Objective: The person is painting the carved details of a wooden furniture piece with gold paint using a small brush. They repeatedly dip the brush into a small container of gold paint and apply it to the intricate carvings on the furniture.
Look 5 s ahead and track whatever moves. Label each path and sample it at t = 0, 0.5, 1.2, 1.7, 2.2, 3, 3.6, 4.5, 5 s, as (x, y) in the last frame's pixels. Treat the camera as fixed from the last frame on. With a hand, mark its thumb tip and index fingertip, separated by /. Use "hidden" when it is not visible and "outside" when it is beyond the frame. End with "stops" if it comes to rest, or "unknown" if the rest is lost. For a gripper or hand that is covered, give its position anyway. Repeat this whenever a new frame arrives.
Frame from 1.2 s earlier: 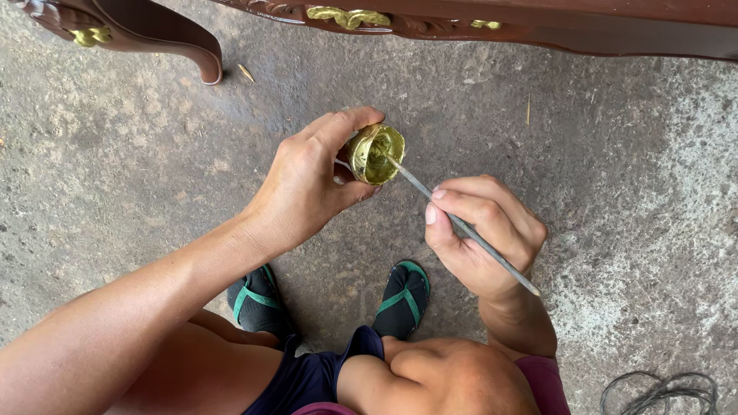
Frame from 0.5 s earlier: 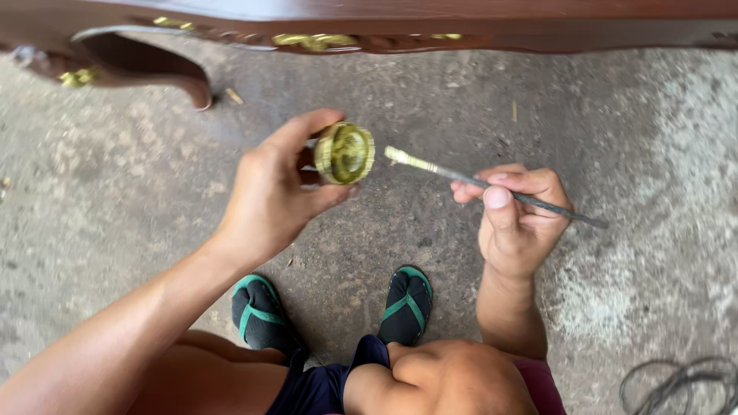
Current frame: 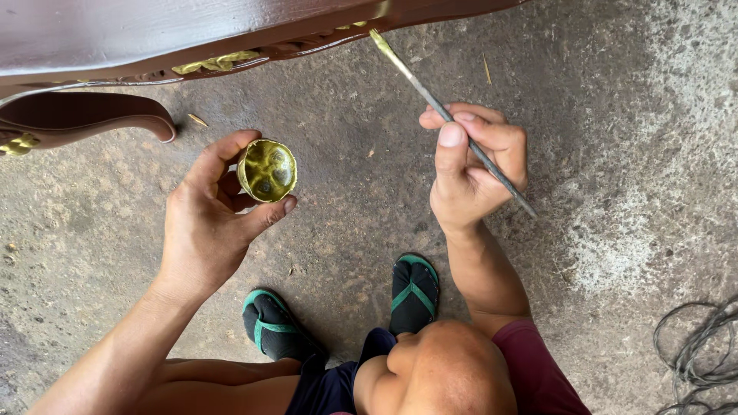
small cup of gold paint: (266, 171) (264, 173) (274, 171) (271, 174) (270, 176) (267, 178) (264, 181) (267, 183) (254, 187)
thin grey-handled paintbrush: (453, 123) (449, 120) (444, 138) (425, 133) (418, 135) (437, 124) (440, 123) (470, 114) (448, 122)
left hand: (291, 202)/(257, 138) (287, 203)/(254, 140) (295, 203)/(266, 142) (293, 205)/(260, 140) (290, 205)/(259, 143) (290, 209)/(257, 145) (286, 210)/(252, 147) (283, 215)/(252, 152) (273, 216)/(237, 155)
right hand: (452, 127)/(468, 123) (446, 122)/(463, 118) (442, 145)/(460, 140) (420, 141)/(437, 136) (414, 146)/(432, 140) (443, 135)/(454, 132) (448, 139)/(462, 135) (465, 105)/(486, 113) (448, 127)/(469, 128)

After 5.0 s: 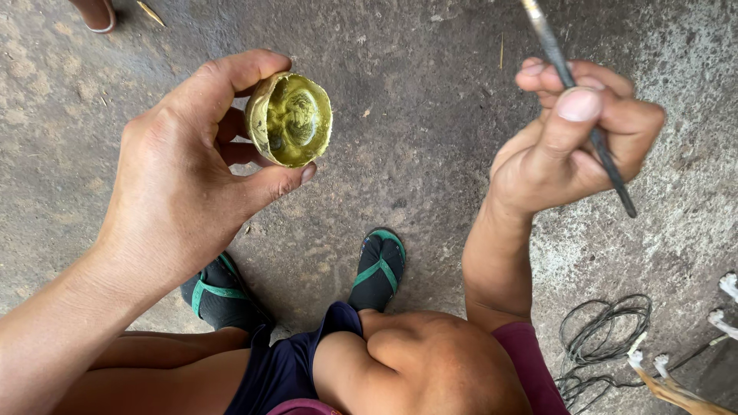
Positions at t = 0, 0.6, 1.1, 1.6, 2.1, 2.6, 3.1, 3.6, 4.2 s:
thin grey-handled paintbrush: (573, 92) (569, 88) (586, 69) (586, 72) (592, 79) (507, 121) (484, 93) (504, 113) (580, 85)
right hand: (587, 98)/(585, 106) (592, 95)/(579, 105) (616, 77)/(595, 86) (617, 77)/(599, 88) (627, 88)/(606, 97) (510, 147)/(536, 135) (460, 108)/(492, 113) (498, 143)/(524, 136) (579, 100)/(603, 96)

